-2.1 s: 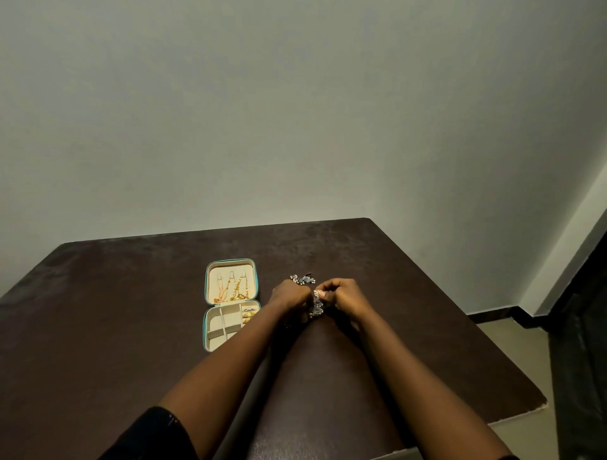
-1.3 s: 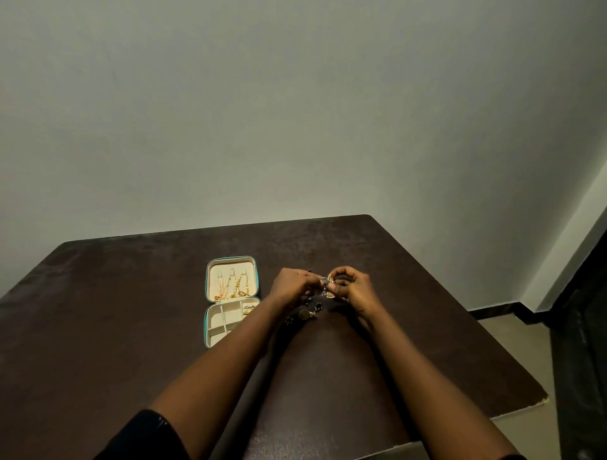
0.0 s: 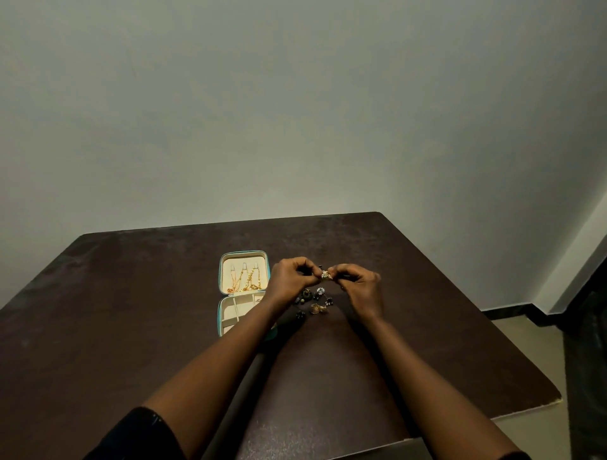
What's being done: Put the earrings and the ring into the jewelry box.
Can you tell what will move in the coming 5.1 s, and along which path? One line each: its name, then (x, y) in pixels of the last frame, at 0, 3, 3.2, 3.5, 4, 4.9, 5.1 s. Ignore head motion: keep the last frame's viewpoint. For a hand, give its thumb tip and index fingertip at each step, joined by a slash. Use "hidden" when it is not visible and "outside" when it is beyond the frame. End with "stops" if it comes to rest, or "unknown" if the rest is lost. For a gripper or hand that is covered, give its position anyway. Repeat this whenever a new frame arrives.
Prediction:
gold drop earring: (325, 274) (322, 265) (328, 261) (336, 272) (339, 286) (337, 281) (327, 280)
gold drop earring: (317, 309) (317, 309) (317, 309) (317, 309) (317, 309) (320, 284) (309, 277)
left hand: (320, 281)/(321, 276) (316, 271)/(317, 266) (319, 276)/(317, 273) (316, 287)/(317, 285) (323, 288)/(323, 285) (310, 273)/(316, 281) (299, 267)/(307, 271)

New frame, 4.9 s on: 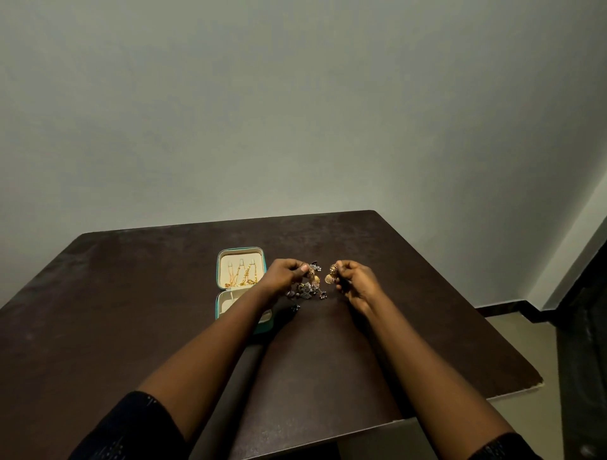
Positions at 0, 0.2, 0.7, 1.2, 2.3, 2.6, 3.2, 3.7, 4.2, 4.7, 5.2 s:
gold drop earring: (331, 275) (321, 273) (273, 279) (249, 304) (245, 317) (245, 316) (246, 316) hidden hidden hidden hidden
gold drop earring: (315, 277) (304, 271) (254, 284) (239, 306) (238, 317) (239, 318) (240, 317) hidden hidden hidden hidden
dark silver dangling earring: (322, 294) (322, 294) (322, 294) (322, 294) (322, 294) (322, 294) (322, 294) (322, 292) (322, 291) (322, 285) (329, 258)
left hand: (305, 267)/(311, 274) (295, 261)/(302, 265) (249, 271)/(254, 272) (231, 297)/(233, 299) (232, 310)/(226, 303) (238, 313)/(233, 307) (237, 304)/(233, 305) (277, 274)/(283, 275) (304, 279)/(306, 277) (295, 278)/(302, 273) (324, 270)/(321, 252)
right hand: (335, 267)/(334, 267) (323, 264)/(323, 261) (275, 267)/(273, 267) (253, 296)/(251, 299) (253, 308)/(248, 304) (253, 309)/(244, 306) (255, 301)/(252, 297) (298, 277)/(295, 275) (321, 282)/(322, 282) (320, 275)/(319, 278) (327, 250)/(327, 247)

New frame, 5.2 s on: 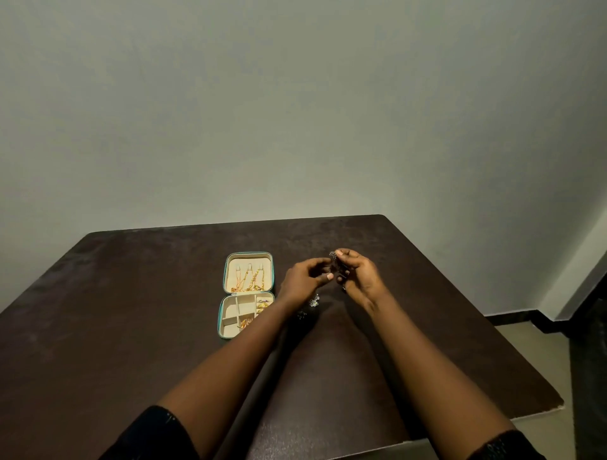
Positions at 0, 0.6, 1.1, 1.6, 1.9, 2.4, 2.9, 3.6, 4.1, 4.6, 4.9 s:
dark silver dangling earring: (337, 266) (343, 256) (332, 265) (321, 274) (326, 271) (331, 266) (326, 269) (334, 271) (338, 283) (349, 282) (348, 277)
dark silver dangling earring: (301, 313) (301, 313) (301, 313) (301, 313) (301, 313) (301, 313) (301, 313) (301, 313) (301, 313) (299, 310) (299, 298)
left hand: (332, 277)/(329, 259) (308, 274)/(310, 270) (331, 268)/(329, 263) (315, 257)/(317, 258) (324, 265)/(323, 264) (322, 261)/(317, 257) (324, 267)/(322, 260) (286, 266)/(290, 263) (301, 295)/(299, 287) (297, 294)/(295, 286) (297, 275)/(298, 279)
right hand: (335, 256)/(335, 254) (346, 253)/(347, 250) (332, 258)/(331, 259) (325, 268)/(323, 271) (325, 261)/(324, 262) (330, 256)/(328, 255) (323, 260)/(323, 257) (336, 262)/(335, 258) (339, 279)/(338, 272) (350, 277)/(350, 270) (349, 268)/(349, 264)

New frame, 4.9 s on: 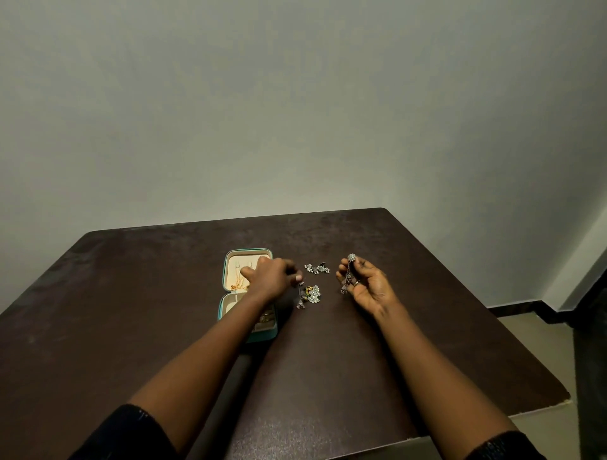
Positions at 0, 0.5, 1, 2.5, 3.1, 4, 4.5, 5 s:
dark silver dangling earring: (349, 272) (333, 244) (318, 231) (315, 247) (309, 254) (305, 256) (314, 254) (317, 255)
dark silver dangling earring: (300, 294) (290, 250) (289, 240) (302, 258) (303, 257) (297, 258) (308, 263) (308, 260)
left hand: (297, 271)/(298, 275) (287, 239)/(296, 237) (289, 232)/(294, 226) (305, 246)/(311, 245) (301, 246)/(304, 240) (295, 250)/(297, 246) (311, 256)/(310, 248) (308, 252)/(311, 253)
right hand: (350, 263)/(350, 259) (335, 232)/(333, 230) (321, 217)/(320, 213) (316, 245)/(315, 242) (306, 252)/(307, 250) (301, 258)/(298, 246) (312, 254)/(306, 248) (315, 255)/(309, 248)

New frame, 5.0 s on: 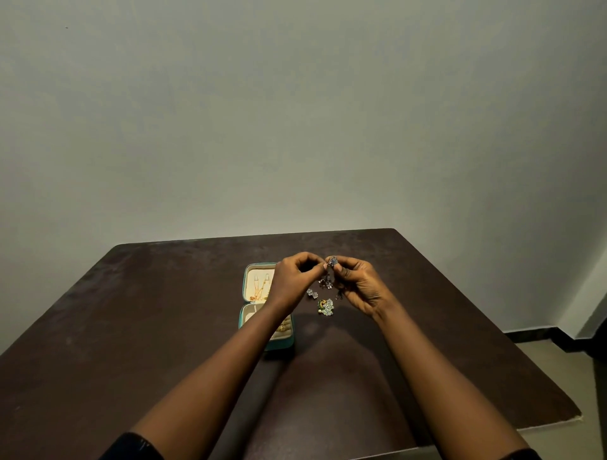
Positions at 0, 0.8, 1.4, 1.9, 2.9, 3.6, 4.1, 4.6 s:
dark silver dangling earring: (333, 268) (336, 266) (342, 275) (332, 270) (261, 294) (253, 302) (265, 302) (265, 310)
dark silver dangling earring: (325, 272) (328, 265) (318, 265) (309, 266) (249, 295) (248, 303) (259, 305) (260, 312)
left hand: (325, 265)/(328, 266) (326, 264)/(327, 258) (314, 257)/(320, 257) (307, 258)/(314, 255) (243, 284)/(246, 280) (242, 291)/(247, 286) (253, 295)/(259, 297) (257, 304)/(256, 302)
right hand: (331, 269)/(326, 261) (333, 265)/(328, 259) (342, 273)/(326, 265) (325, 262)/(329, 257) (265, 282)/(265, 278) (255, 289)/(255, 286) (270, 285)/(267, 284) (269, 300)/(267, 297)

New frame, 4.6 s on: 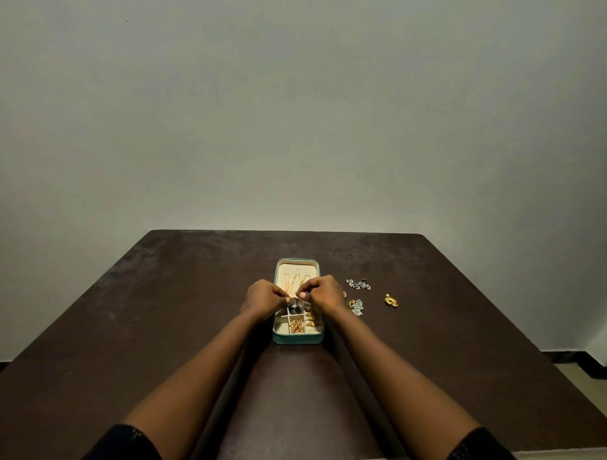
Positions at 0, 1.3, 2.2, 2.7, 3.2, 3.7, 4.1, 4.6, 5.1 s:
silver cluster earring: (358, 307) hidden (358, 307) (379, 283) (392, 279) (379, 278) (353, 277) (317, 290) (288, 326)
silver cluster earring: (342, 293) (342, 293) (342, 293) (345, 288) (348, 283) (350, 279) (339, 276) (297, 289) (281, 324)
left hand: (288, 298)/(287, 296) (297, 285)/(296, 285) (328, 282)/(330, 278) (341, 283)/(334, 278) (336, 284)/(337, 280) (335, 279)/(341, 276) (324, 278)/(334, 273) (290, 286)/(298, 286) (278, 311)/(281, 308)
right hand: (300, 295)/(299, 292) (347, 292)/(340, 287) (356, 304)/(360, 302) (371, 291)/(372, 283) (401, 281)/(390, 275) (384, 285)/(377, 274) (357, 281)/(350, 271) (319, 288)/(314, 284) (295, 316)/(292, 311)

